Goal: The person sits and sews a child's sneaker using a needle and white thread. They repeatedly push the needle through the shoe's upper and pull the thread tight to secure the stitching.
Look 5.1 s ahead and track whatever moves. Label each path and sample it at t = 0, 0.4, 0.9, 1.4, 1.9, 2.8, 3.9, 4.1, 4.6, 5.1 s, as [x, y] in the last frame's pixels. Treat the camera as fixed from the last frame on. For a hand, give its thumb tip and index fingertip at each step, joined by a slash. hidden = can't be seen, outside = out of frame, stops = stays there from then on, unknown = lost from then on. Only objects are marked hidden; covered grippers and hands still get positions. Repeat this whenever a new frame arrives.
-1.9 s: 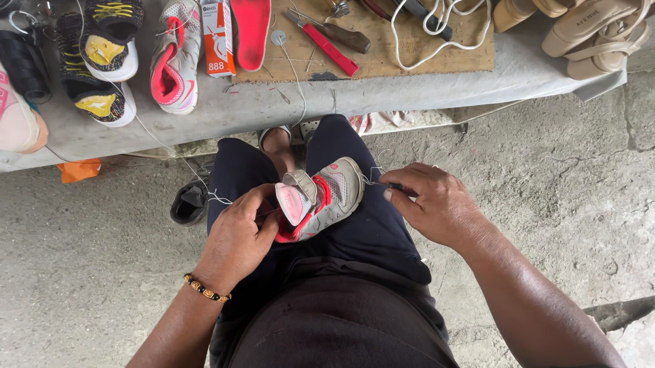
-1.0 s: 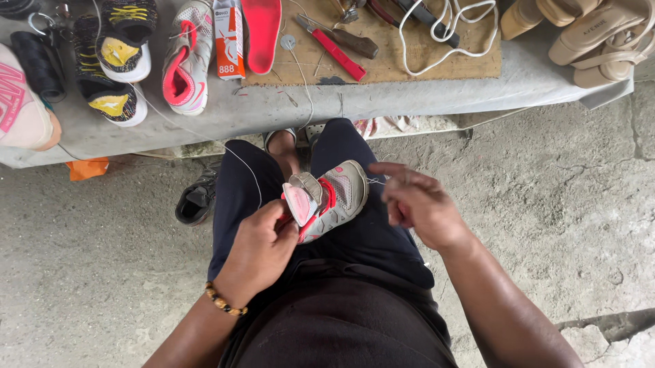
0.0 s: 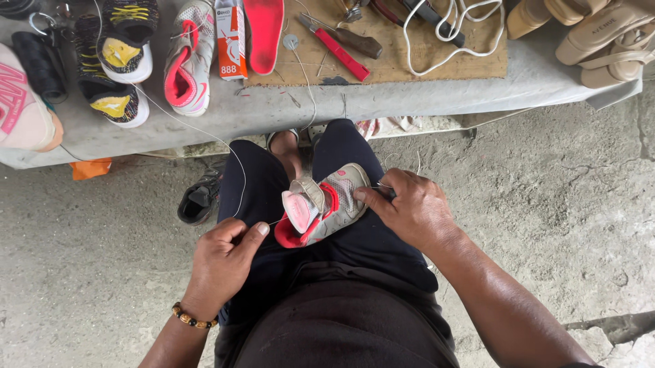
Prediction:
gray and pink child's sneaker: [324, 206] [327, 204] [325, 208] [328, 234] [319, 222] [312, 215] [330, 216] stops
dark-handled stitching awl: [385, 190] hidden hidden hidden hidden [471, 184] [372, 204] [371, 202] stops
white sewing thread: [243, 176] [242, 172] [234, 181] [236, 203] [231, 186] [224, 188] [234, 174] [235, 171] [234, 172] [240, 170]
left hand: [263, 226]/[231, 254] [276, 188]/[308, 195] [349, 260]/[344, 231] [338, 273]/[340, 264] [328, 228]/[328, 208] [321, 217]/[319, 204] [349, 210]/[335, 168] [345, 209]/[335, 167] [343, 206]/[334, 167] [347, 210]/[327, 194]
right hand: [360, 194]/[389, 190] [429, 172]/[425, 170] [389, 200]/[375, 189] [372, 202]/[366, 217] [374, 208]/[374, 213] [443, 186]/[445, 189] [376, 207]/[362, 186] [372, 201]/[354, 184] [372, 203]/[352, 189] [370, 198]/[361, 199]

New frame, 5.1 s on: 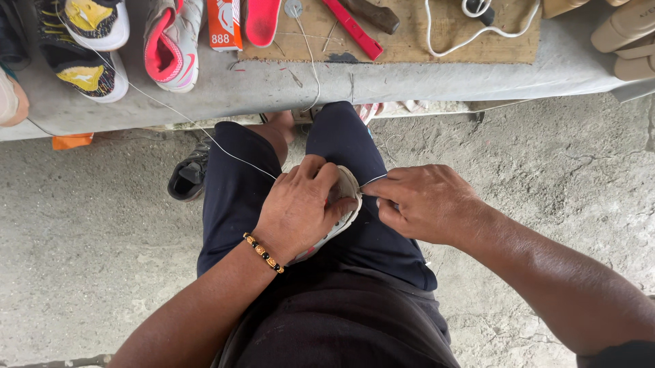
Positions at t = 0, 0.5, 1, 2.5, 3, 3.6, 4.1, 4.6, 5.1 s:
dark-handled stitching awl: [380, 196] [382, 193] [363, 192] [387, 189] [390, 188] [395, 188] [393, 190] [390, 193] [383, 195]
white sewing thread: [237, 158] [239, 156] [244, 154] [220, 209] [202, 216] [225, 201] [204, 190] [256, 177] [246, 166]
left hand: [352, 205]/[331, 186] [355, 202]/[333, 192] [353, 198]/[344, 190] [245, 281]/[251, 274] [285, 231]/[286, 194] [200, 209]/[205, 198] [283, 225]/[283, 196] [286, 229]/[294, 226] [318, 214]/[324, 203]
right hand: [380, 195]/[368, 194] [382, 196]/[367, 188] [364, 198]/[369, 195] [379, 193]/[371, 181] [381, 193]/[374, 180] [386, 188]/[379, 174] [386, 193]/[380, 180] [385, 197]/[379, 186] [374, 202]/[381, 192]

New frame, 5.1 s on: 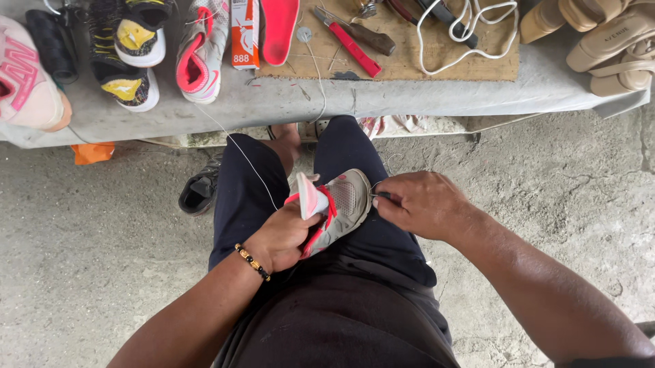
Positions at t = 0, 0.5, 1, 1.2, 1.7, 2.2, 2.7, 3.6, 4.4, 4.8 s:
dark-handled stitching awl: [383, 194] [378, 196] [403, 184] [372, 181] [389, 187] [392, 187] [401, 190] hidden [381, 189] [390, 187]
white sewing thread: [256, 172] [258, 173] [260, 174] [260, 173] [264, 171] [242, 168] [237, 177] [260, 175] stops
left hand: [323, 215]/[328, 206] [330, 220]/[335, 209] [332, 213]/[337, 201] [325, 212]/[331, 202] [325, 211]/[334, 205] [251, 211]/[253, 185] [281, 220]/[282, 210] [302, 223]/[307, 227] [293, 224]/[282, 234] [276, 228]/[259, 248]
right hand: [374, 199]/[381, 192] [369, 197]/[389, 205] [370, 197]/[411, 184] [374, 194]/[369, 205] [358, 206]/[383, 189] [379, 194]/[382, 179] [395, 194]/[391, 181] [390, 191]/[378, 168] [355, 192]/[378, 182] [364, 193]/[371, 189]

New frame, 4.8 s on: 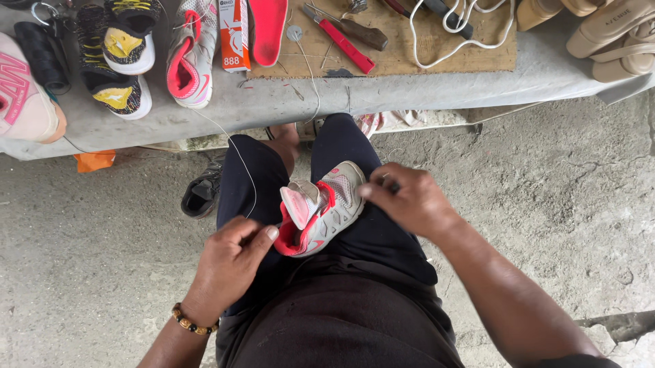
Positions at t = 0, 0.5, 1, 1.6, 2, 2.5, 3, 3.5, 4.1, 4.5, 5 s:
gray and pink child's sneaker: [322, 210] [338, 206] [330, 210] [328, 210] stops
dark-handled stitching awl: [387, 184] [390, 196] [376, 189] [366, 184] [379, 182] [388, 182] [374, 185] [373, 185] [363, 184] [379, 183] [367, 185]
white sewing thread: [252, 182] [258, 150] [263, 145] [262, 141] [261, 138] [267, 136] [268, 138] [268, 138] [266, 137] [262, 136] [265, 132]
left hand: [273, 231]/[256, 252] [355, 200]/[339, 184] [349, 196]/[334, 182] [352, 196]/[334, 184] [354, 193]/[333, 182] stops
right hand: [360, 191]/[368, 187] [385, 203]/[376, 177] [378, 194]/[363, 177] [376, 187]/[365, 183] [380, 186]/[364, 179] [389, 186]/[370, 171] [383, 190]/[364, 176] [383, 187]/[364, 178] [376, 185]/[365, 182] [380, 184]/[362, 180] [367, 184]/[365, 185]

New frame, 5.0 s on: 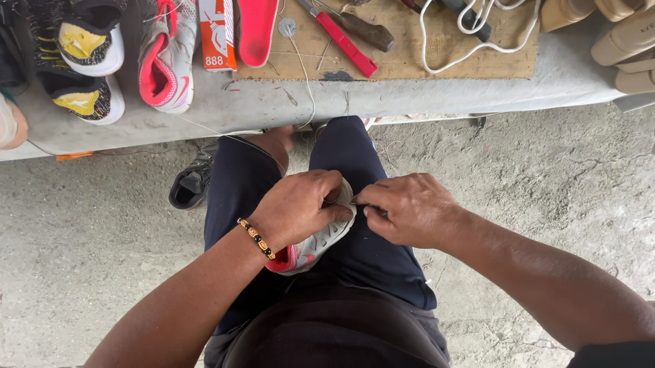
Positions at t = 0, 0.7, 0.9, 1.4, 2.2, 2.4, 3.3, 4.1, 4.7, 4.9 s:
gray and pink child's sneaker: [319, 231] [308, 224] [310, 223] [317, 225] [327, 223] stops
dark-handled stitching awl: [366, 206] [370, 202] [375, 204] [381, 208] [383, 216] [389, 214] [386, 215] [385, 216] [372, 214] [368, 216]
white sewing thread: [256, 146] [237, 179] [230, 185] [210, 214] [232, 190] [234, 191] [254, 211] [235, 217] [244, 190] [246, 190]
left hand: [355, 215]/[329, 202] [242, 228]/[231, 220] [238, 250]/[228, 230] [296, 209]/[290, 189] [299, 238]/[306, 221] [249, 244]/[247, 224] [253, 288]/[266, 286] [244, 315]/[255, 311] [319, 230]/[324, 230] [320, 232]/[328, 224]
right hand: [367, 206]/[364, 206] [365, 208]/[358, 193] [369, 211]/[363, 197] [375, 216]/[370, 199] [373, 221]/[374, 208] [379, 220]/[380, 205] [375, 218]/[376, 206] [375, 220]/[377, 210] [376, 219]/[373, 219] [370, 218]/[365, 219]

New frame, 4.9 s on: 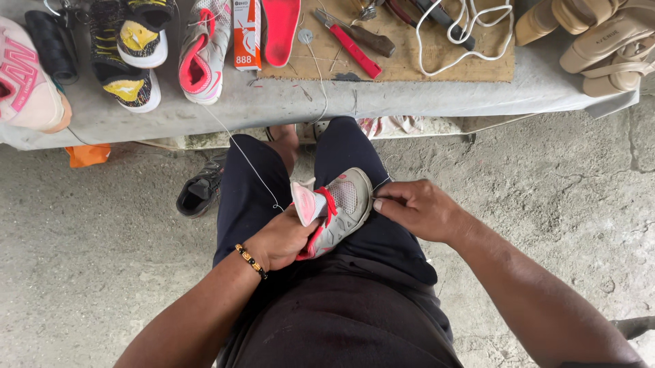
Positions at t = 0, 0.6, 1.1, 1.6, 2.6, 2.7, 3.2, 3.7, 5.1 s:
dark-handled stitching awl: [376, 198] [383, 199] [391, 196] [382, 185] [401, 191] [404, 190] [409, 196] [495, 197] [382, 195]
white sewing thread: [261, 179] [259, 178] [259, 173] [263, 177] [260, 204] [230, 195] [232, 194] [264, 169] [264, 178]
left hand: [330, 215]/[338, 210] [336, 219]/[335, 210] [334, 210]/[333, 208] [326, 213]/[329, 215] [269, 210]/[268, 182] [283, 215]/[285, 186] [283, 225]/[283, 223] [312, 230]/[305, 226] [298, 223]/[269, 246]
right hand: [378, 198]/[373, 203] [373, 199]/[393, 211] [376, 201]/[394, 195] [387, 194]/[379, 208] [396, 195]/[395, 183] [397, 191]/[394, 180] [406, 199]/[401, 190] [514, 179]/[490, 179] [356, 200]/[384, 191]

